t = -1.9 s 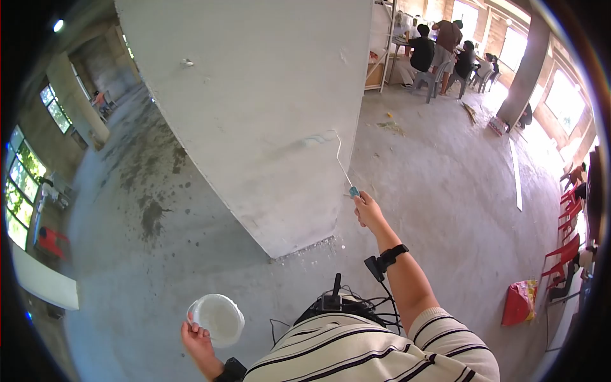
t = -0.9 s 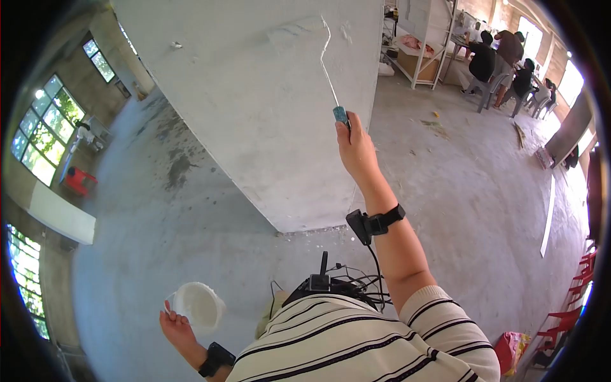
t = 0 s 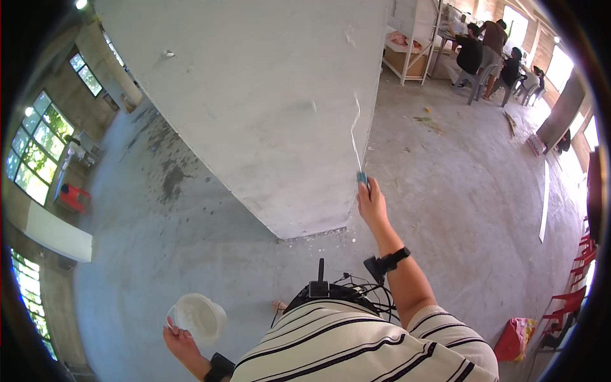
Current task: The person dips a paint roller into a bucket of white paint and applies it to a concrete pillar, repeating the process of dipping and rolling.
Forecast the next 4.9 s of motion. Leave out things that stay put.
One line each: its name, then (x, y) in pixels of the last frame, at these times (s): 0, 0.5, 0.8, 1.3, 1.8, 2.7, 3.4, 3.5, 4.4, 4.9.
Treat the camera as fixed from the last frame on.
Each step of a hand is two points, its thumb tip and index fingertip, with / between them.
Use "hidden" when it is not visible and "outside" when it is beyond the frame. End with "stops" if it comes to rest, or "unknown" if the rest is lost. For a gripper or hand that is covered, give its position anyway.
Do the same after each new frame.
small paint roller with blue handle: (352, 136) (354, 153) (368, 176) (370, 144) (373, 119) (342, 106) (358, 193) (357, 185) (252, 164) (324, 166)
white plastic paint bucket: (199, 318) (208, 314) (210, 309) (212, 314) (209, 314) (210, 314) (206, 315) (206, 317) (194, 335) (147, 270)
left hand: (162, 327)/(167, 318) (166, 317)/(172, 308) (168, 315)/(174, 306) (168, 319)/(174, 310) (168, 320)/(173, 311) (167, 321)/(173, 312) (166, 322)/(171, 314) (166, 325)/(172, 316) (168, 343)/(171, 335) (120, 322)/(122, 278)
right hand: (360, 184)/(361, 182) (362, 193)/(365, 189) (374, 213)/(376, 212) (375, 186)/(375, 185) (374, 165)/(375, 164) (357, 161)/(361, 158) (368, 221)/(373, 218) (374, 214)/(380, 210) (285, 188)/(289, 180) (345, 207)/(349, 200)

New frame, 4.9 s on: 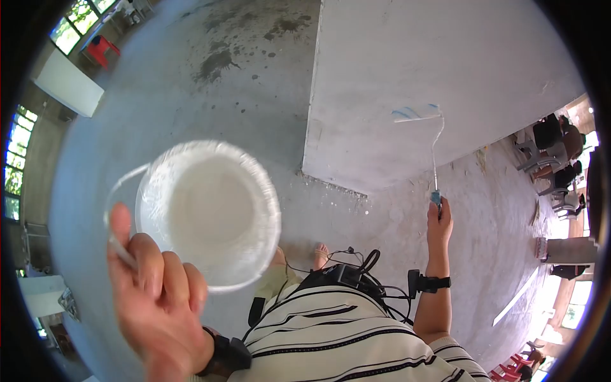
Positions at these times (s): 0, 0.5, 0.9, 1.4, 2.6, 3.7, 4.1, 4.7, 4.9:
small paint roller with blue handle: (433, 152) (438, 157) (434, 159) (387, 147) (405, 163) (377, 160) (384, 155) (368, 170) (366, 172)
white plastic paint bucket: (209, 214) (349, 165) (220, 159) (226, 200) (301, 205) (309, 208) (309, 204) (314, 207) (314, 208)
left hand: outside/(127, 201) outside/(296, 87) outside/(226, 110) (153, 222)/(195, 179) (299, 195)/(300, 197) (313, 197)/(312, 199) stops
right hand: (430, 203)/(434, 199) (433, 206)/(437, 203) (436, 207)/(442, 203) (407, 184)/(414, 175) (388, 196)/(389, 192) (364, 181)/(374, 173) (368, 179)/(377, 172) (356, 192)/(362, 186) (353, 194)/(360, 188)

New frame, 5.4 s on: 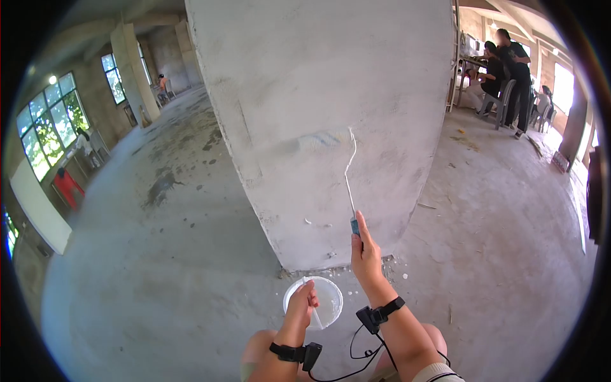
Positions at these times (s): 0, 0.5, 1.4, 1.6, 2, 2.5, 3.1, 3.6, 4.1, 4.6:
small paint roller with blue handle: (346, 176) (318, 73) (240, 123) (263, 160) (309, 224) (353, 242) (327, 301) (333, 300) (336, 305) (338, 306)
white plastic paint bucket: (314, 302) (309, 302) (296, 302) (294, 304) (297, 305) (298, 299) (308, 302) (317, 298) (318, 301) (322, 302)
left hand: (313, 282)/(312, 288) (309, 281)/(312, 281) (299, 282)/(302, 280) (296, 282)/(300, 281) (297, 282)/(299, 285) (287, 279)/(297, 278) (289, 275)/(300, 277) (303, 277)/(314, 279) (314, 278)/(322, 282) (312, 277)/(322, 281)
right hand: (357, 235)/(359, 211) (337, 153)/(340, 119) (274, 195)/(269, 163) (289, 224)/(285, 197) (326, 273)/(327, 252) (389, 280)/(391, 273) (360, 309)/(360, 305) (357, 308)/(362, 308) (359, 310)/(363, 312) (360, 312)/(368, 312)

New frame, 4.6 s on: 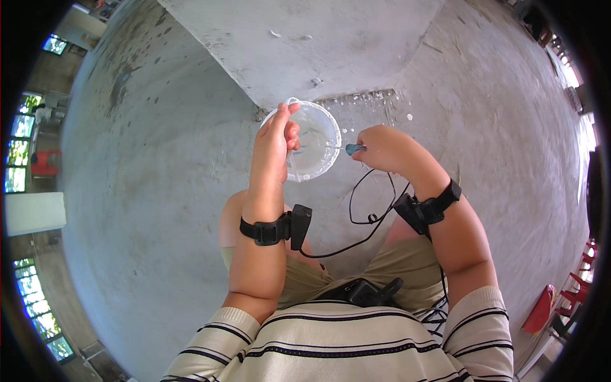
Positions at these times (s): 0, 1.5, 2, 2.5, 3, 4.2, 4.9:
small paint roller with blue handle: (327, 146) (311, 129) (306, 139) (310, 123) (316, 123) (322, 102) (324, 101)
white plastic paint bucket: (302, 140) (272, 138) (271, 142) (276, 139) stops
left hand: (281, 104)/(299, 110) (223, 106)/(256, 102) stops
right hand: (358, 155)/(370, 155) (365, 149)/(364, 156) (363, 159)/(358, 141) (376, 144)/(367, 128) (382, 143)/(372, 125) (386, 135)/(384, 122) (384, 131)/(383, 119)

